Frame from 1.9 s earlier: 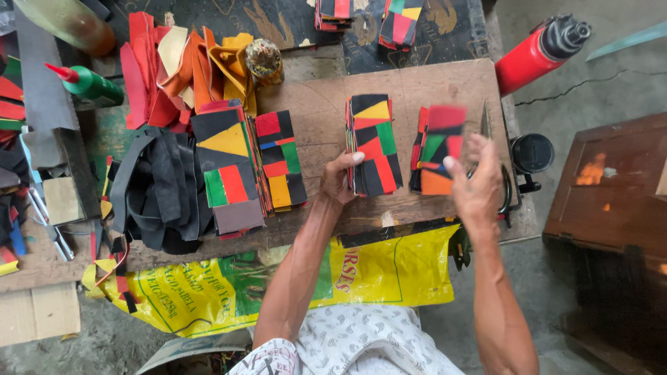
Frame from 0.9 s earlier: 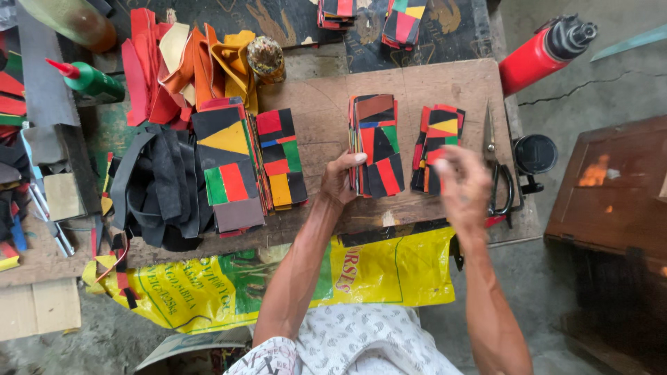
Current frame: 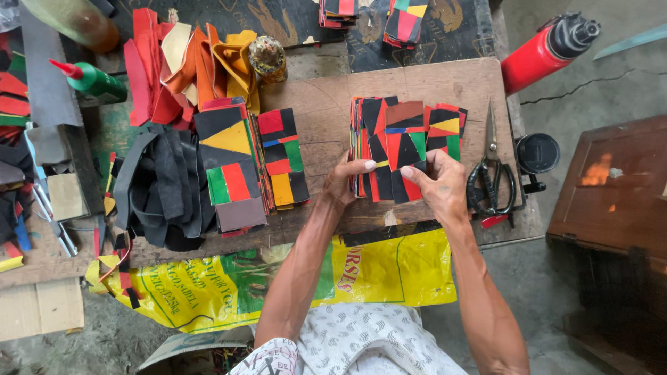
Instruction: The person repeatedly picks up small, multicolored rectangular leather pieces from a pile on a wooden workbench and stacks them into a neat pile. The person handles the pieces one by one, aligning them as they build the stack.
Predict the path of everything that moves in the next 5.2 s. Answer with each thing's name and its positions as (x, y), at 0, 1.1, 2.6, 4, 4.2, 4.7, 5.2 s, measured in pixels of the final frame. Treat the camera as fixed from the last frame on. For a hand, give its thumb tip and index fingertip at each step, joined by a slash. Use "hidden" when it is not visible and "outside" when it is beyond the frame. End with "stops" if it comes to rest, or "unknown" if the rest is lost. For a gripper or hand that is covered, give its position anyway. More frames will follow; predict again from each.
bunch of patchwork leather pieces with brown-tipped top: (406, 150) (410, 152) (411, 159) (418, 158) (445, 152) (429, 164) (464, 155)
right hand: (404, 167)/(412, 162) (410, 170)/(415, 167) (410, 168)/(413, 151) (414, 168)/(420, 151) (439, 161)/(441, 142) (425, 174)/(428, 154) (462, 161)/(465, 148)

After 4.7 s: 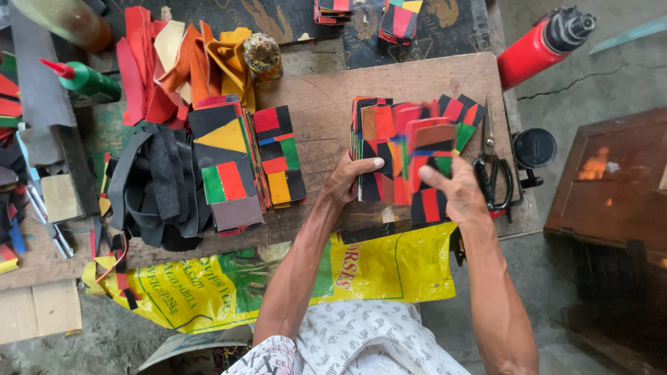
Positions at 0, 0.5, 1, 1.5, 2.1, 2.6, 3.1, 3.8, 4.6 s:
stack of multicolored patchwork leather pieces: (372, 148) (377, 144) (374, 143) (373, 147) (378, 144) (372, 146) (366, 144) (359, 138) (373, 147)
bunch of patchwork leather pieces with brown-tipped top: (427, 161) (462, 152) (451, 147) (418, 162) (458, 146) (425, 157) (416, 163) (448, 162) (467, 163)
left hand: (381, 163)/(386, 148) (369, 149)/(377, 139) (363, 154)/(381, 141) (377, 161)/(383, 145) (376, 160)/(380, 143) (367, 152)/(375, 140) (372, 158)/(378, 149) (373, 152)/(373, 137) (369, 151)/(376, 142)
right hand: (423, 171)/(426, 151) (460, 158)/(462, 145) (450, 152)/(450, 133) (405, 164)/(408, 149) (460, 144)/(466, 136) (420, 156)/(426, 139) (408, 166)/(414, 151) (441, 164)/(449, 141) (464, 167)/(482, 135)

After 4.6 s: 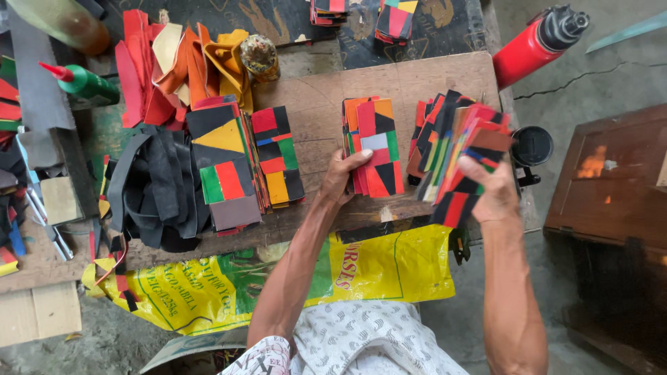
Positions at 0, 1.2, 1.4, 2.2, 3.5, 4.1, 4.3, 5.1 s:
stack of multicolored patchwork leather pieces: (373, 146) (376, 149) (372, 147) (373, 149) (400, 120) (371, 140) (375, 140) (434, 151)
bunch of patchwork leather pieces with brown-tipped top: (466, 161) (427, 170) (460, 161) (441, 168) (519, 161) (436, 168) (443, 172) (486, 165)
left hand: (369, 150)/(376, 141) (382, 158)/(383, 156) (360, 150)/(378, 149) (379, 162)/(383, 154) (410, 131)/(409, 128) (365, 133)/(382, 140) (370, 131)/(386, 143) (437, 132)/(440, 125)
right hand: (464, 165)/(481, 133) (414, 171)/(419, 150) (458, 160)/(456, 138) (434, 169)/(443, 142) (526, 163)/(535, 138) (431, 171)/(440, 138) (438, 173)/(447, 140) (496, 169)/(510, 143)

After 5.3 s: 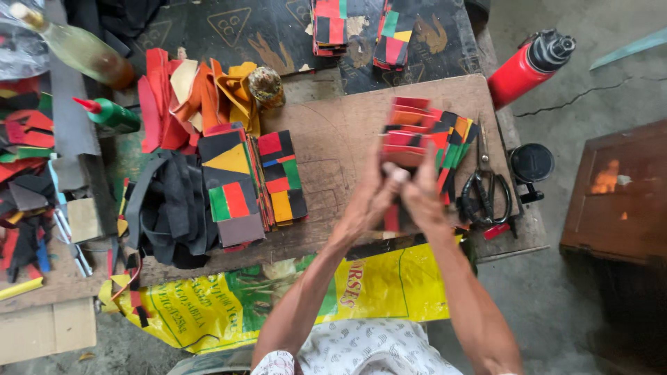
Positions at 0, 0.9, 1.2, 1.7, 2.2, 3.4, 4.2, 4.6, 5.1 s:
bunch of patchwork leather pieces with brown-tipped top: (406, 151) (368, 137) (360, 136) (372, 64) (390, 14) (387, 45) stops
stack of red and black patchwork leather pieces: (329, 25) (329, 25) (329, 25) (329, 25) outside (363, 48) (338, 168) stops
bunch of patchwork leather pieces with yellow-cornered top: hidden hidden hidden hidden hidden hidden (414, 148) (379, 172) (416, 161)
left hand: (398, 175)/(384, 139) (357, 162)/(346, 119) (363, 137)/(355, 123) (372, 74)/(358, 58) outside (348, 86)/(370, 74) (333, 180)/(352, 163) (343, 186)/(353, 163) (341, 183)/(355, 165)
right hand: (390, 164)/(417, 132) (349, 149)/(355, 133) (369, 124)/(381, 118) (369, 59)/(374, 44) (390, 0)/outside (375, 76)/(376, 68) (414, 151)/(421, 141) (371, 177)/(379, 165) (419, 165)/(422, 143)

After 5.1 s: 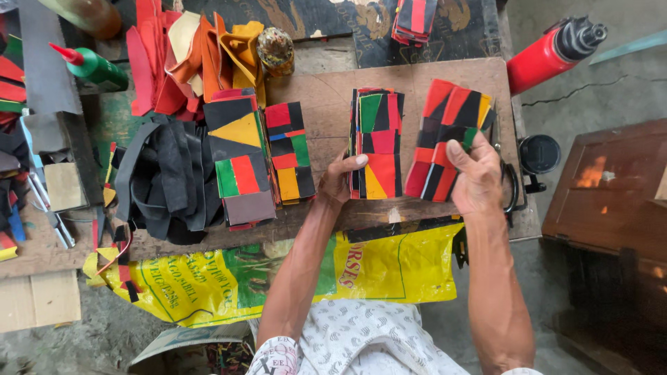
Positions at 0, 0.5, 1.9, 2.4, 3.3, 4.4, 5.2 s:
stack of red and black patchwork leather pieces: (376, 144) (371, 140) (376, 171) (388, 200) (356, 189) (380, 153) (381, 153)
bunch of patchwork leather pieces with yellow-cornered top: (448, 142) (403, 167) (488, 157) (508, 163) (489, 203) (431, 184) (481, 158)
left hand: (361, 159)/(374, 141) (367, 162)/(374, 137) (364, 187)/(388, 170) (377, 215)/(387, 198) (330, 211)/(381, 177) (375, 179)/(382, 152) (370, 174)/(380, 148)
right hand: (452, 146)/(456, 123) (398, 174)/(412, 162) (484, 159)/(496, 139) (510, 165)/(523, 148) (477, 213)/(482, 191) (431, 178)/(426, 170) (485, 152)/(484, 139)

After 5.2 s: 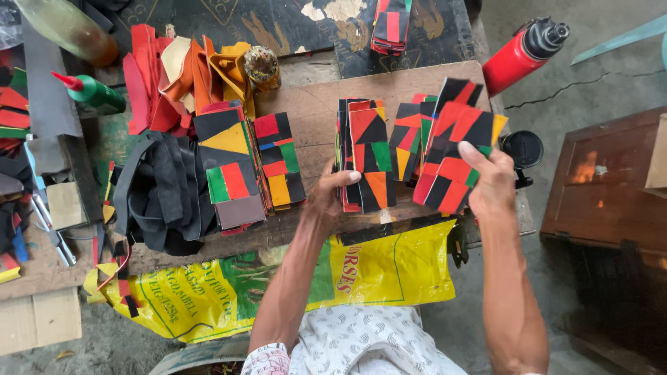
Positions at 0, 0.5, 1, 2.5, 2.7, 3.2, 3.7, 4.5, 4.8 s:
bunch of patchwork leather pieces with yellow-cornered top: (459, 152) (408, 178) (430, 169) (428, 161) (452, 156) (433, 167) (412, 175) (446, 171) (425, 180)
left hand: (355, 175)/(363, 150) (365, 175)/(370, 148) (358, 176)/(365, 143) (354, 175)/(363, 151) (355, 172)/(363, 150) (358, 170)/(365, 148) (382, 178)/(380, 156) (364, 176)/(367, 155) (366, 174)/(369, 156)
right hand: (461, 146)/(460, 134) (404, 171)/(406, 163) (430, 167)/(429, 147) (422, 165)/(439, 126) (447, 161)/(450, 137) (430, 172)/(434, 146) (401, 183)/(407, 153) (442, 176)/(444, 144) (419, 179)/(423, 148)

